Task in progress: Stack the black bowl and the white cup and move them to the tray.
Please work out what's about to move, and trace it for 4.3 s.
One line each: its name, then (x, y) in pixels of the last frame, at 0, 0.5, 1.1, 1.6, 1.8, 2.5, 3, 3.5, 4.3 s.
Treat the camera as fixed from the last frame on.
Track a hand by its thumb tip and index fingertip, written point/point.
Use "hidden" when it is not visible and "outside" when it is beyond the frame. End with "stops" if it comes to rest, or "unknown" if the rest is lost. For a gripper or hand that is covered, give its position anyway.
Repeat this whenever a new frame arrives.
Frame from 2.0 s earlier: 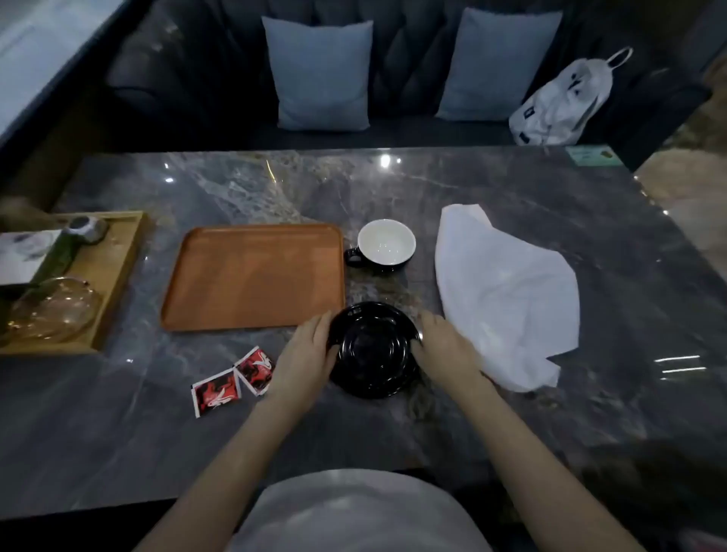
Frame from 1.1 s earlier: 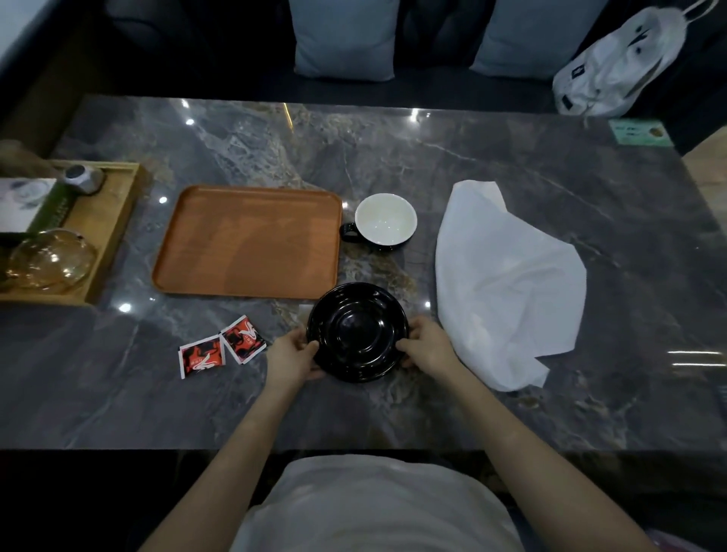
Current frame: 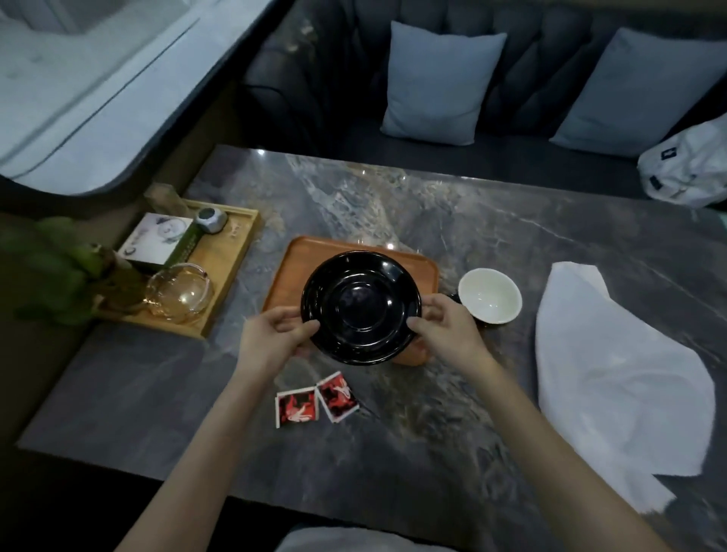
black saucer: (361, 307) (309, 284) stops
black cup with white interior: (487, 298) (487, 298) (487, 298) (487, 298) (487, 298) (487, 298) (486, 297) (476, 291) (324, 255)
left hand: (316, 325)/(307, 313) (271, 291)/(266, 287) (276, 290)/(270, 286) (277, 290)/(266, 293) (281, 281)/(274, 288) (447, 306)/(443, 282) (445, 308)/(451, 299) (441, 315)/(436, 313) (289, 283)/(286, 274)
right hand: (407, 321)/(408, 306) (344, 298)/(350, 288) (342, 296)/(347, 287) (339, 293)/(349, 283) (353, 294)/(352, 289) (520, 297)/(518, 277) (519, 304)/(511, 291) (513, 289)/(498, 283) (358, 252)/(348, 240)

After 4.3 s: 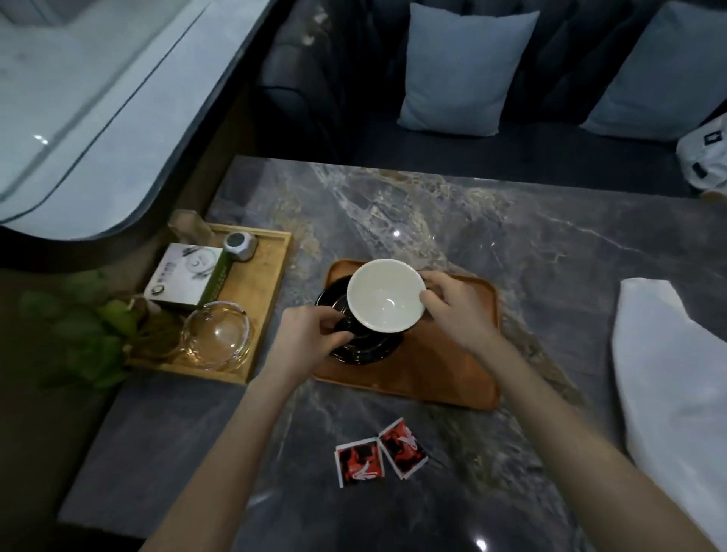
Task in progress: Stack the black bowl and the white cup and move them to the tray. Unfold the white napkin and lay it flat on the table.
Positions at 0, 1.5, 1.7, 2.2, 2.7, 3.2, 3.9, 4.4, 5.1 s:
black cup with white interior: (385, 297) (353, 310) stops
white cloth napkin: (676, 398) (676, 398) (676, 398) (676, 398) (653, 405) (654, 407) (653, 389) (681, 389) (698, 305)
left hand: (350, 333)/(344, 321) (351, 300)/(342, 305) (441, 305)/(431, 307) (683, 452)/(641, 404) (659, 484)/(630, 458) (675, 388)/(667, 424) outside outside outside
right hand: (424, 292)/(409, 276) (422, 312)/(414, 315) (487, 324)/(477, 324) (715, 433)/(705, 409) (684, 490)/(672, 451) outside outside outside outside

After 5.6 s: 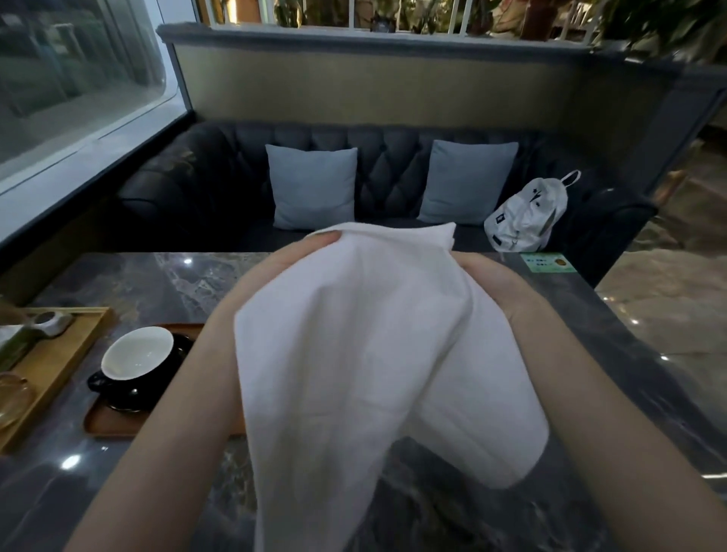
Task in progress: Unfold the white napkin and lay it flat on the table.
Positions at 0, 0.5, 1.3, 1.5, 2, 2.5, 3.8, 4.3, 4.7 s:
white cloth napkin: (369, 347) (367, 435) (379, 408) (384, 414) (388, 409) (392, 402) (399, 413) stops
left hand: (338, 244)/(361, 252) (313, 339)/(309, 346) (331, 317)/(323, 310) (392, 360)/(386, 348) (393, 373)/(384, 357) (393, 372)/(382, 350) (361, 434)/(352, 406) (389, 467)/(378, 428) (391, 460)/(378, 429)
right hand: (423, 266)/(418, 267) (428, 326)/(431, 345) (426, 314)/(429, 325) (427, 319)/(427, 326) (436, 306)/(426, 310) (424, 341)/(440, 332) (416, 421)/(425, 392) (387, 449)/(393, 424) (444, 463)/(453, 432)

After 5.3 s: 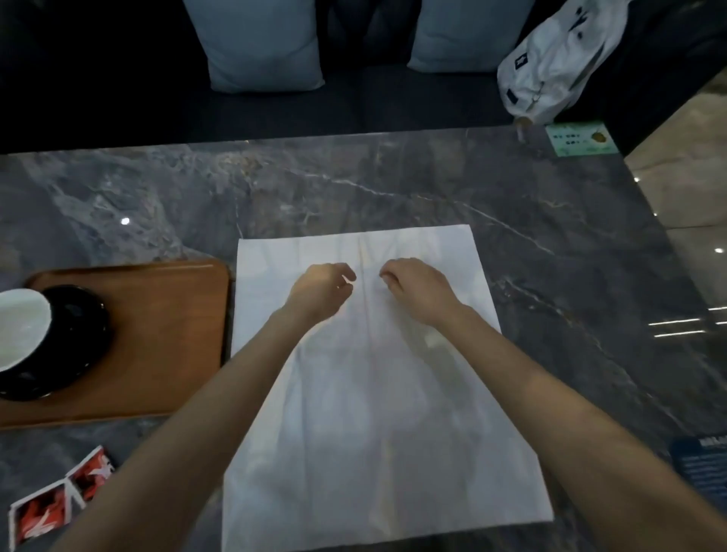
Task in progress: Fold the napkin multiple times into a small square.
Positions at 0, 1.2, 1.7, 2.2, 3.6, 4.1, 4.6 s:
white cloth napkin: (370, 370) (371, 354) (373, 406) (375, 422) (362, 353) stops
left hand: (346, 282)/(351, 278) (354, 249)/(353, 237) (370, 311)/(358, 309) (367, 472)/(367, 464) (358, 423)/(352, 386) (354, 417)/(355, 419) (341, 426)/(341, 429)
right hand: (390, 270)/(383, 273) (348, 245)/(364, 251) (380, 315)/(384, 313) (391, 467)/(393, 462) (374, 398)/(374, 397) (377, 411)/(381, 418) (374, 422)/(378, 427)

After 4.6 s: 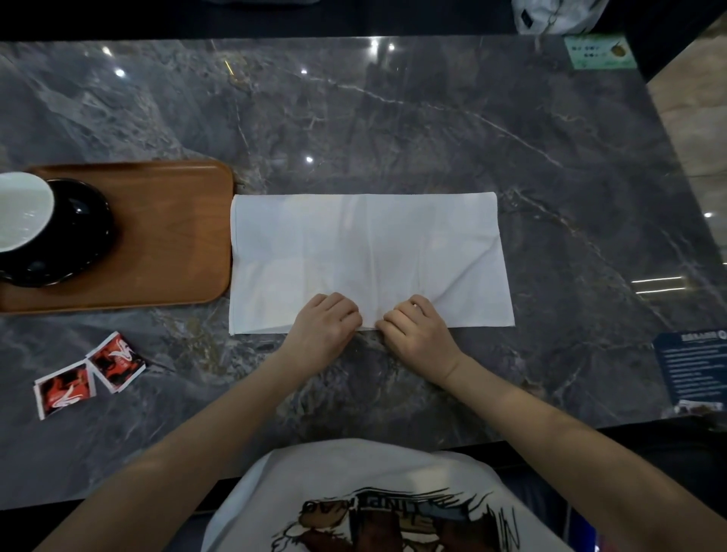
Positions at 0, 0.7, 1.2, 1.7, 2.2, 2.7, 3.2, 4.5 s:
left hand: (351, 319)/(351, 323) (313, 328)/(318, 324) (229, 332)/(237, 322) (369, 317)/(368, 289) (373, 313)/(372, 284) (376, 313)/(375, 278) (375, 314)/(376, 281) (378, 239)/(368, 206)
right hand: (382, 317)/(386, 322) (385, 324)/(385, 325) (389, 324)/(387, 324) (388, 330)/(385, 324) (478, 315)/(472, 321) (519, 318)/(511, 321) (511, 324)/(509, 333) (411, 240)/(427, 212)

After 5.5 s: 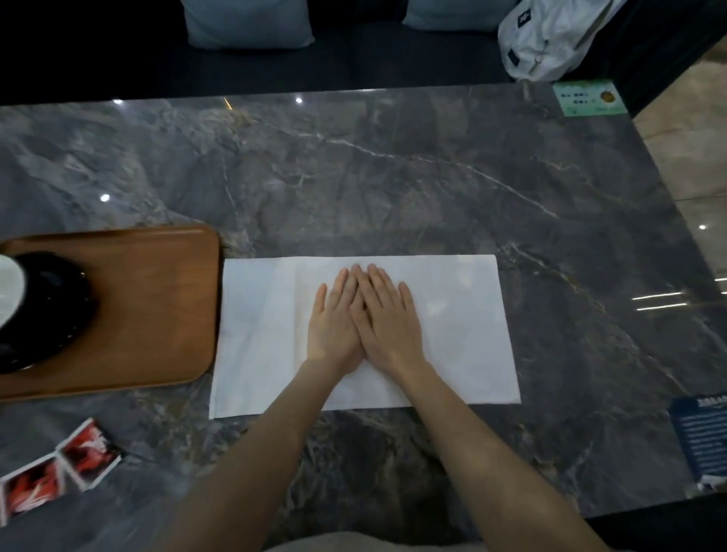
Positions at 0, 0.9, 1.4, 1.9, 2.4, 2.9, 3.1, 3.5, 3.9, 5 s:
white cloth napkin: (363, 330) (363, 330) (363, 330) (356, 335) (355, 350) (310, 355) (307, 357) (291, 347) (295, 346) (299, 336)
left hand: (374, 311)/(363, 268) (303, 353)/(293, 316) (375, 351)/(366, 314) (382, 354)/(370, 315) (403, 334)/(392, 307) (325, 364)/(328, 297) (289, 384)/(290, 305) (244, 380)/(244, 344) (219, 409)/(222, 405) (271, 340)/(261, 304)
right hand: (354, 304)/(361, 266) (358, 310)/(364, 271) (474, 322)/(485, 305) (487, 323)/(494, 316) (469, 308)/(466, 280) (333, 282)/(331, 258) (294, 244)/(288, 212) (247, 262)/(248, 275) (241, 265)/(251, 272) (247, 301)/(252, 279)

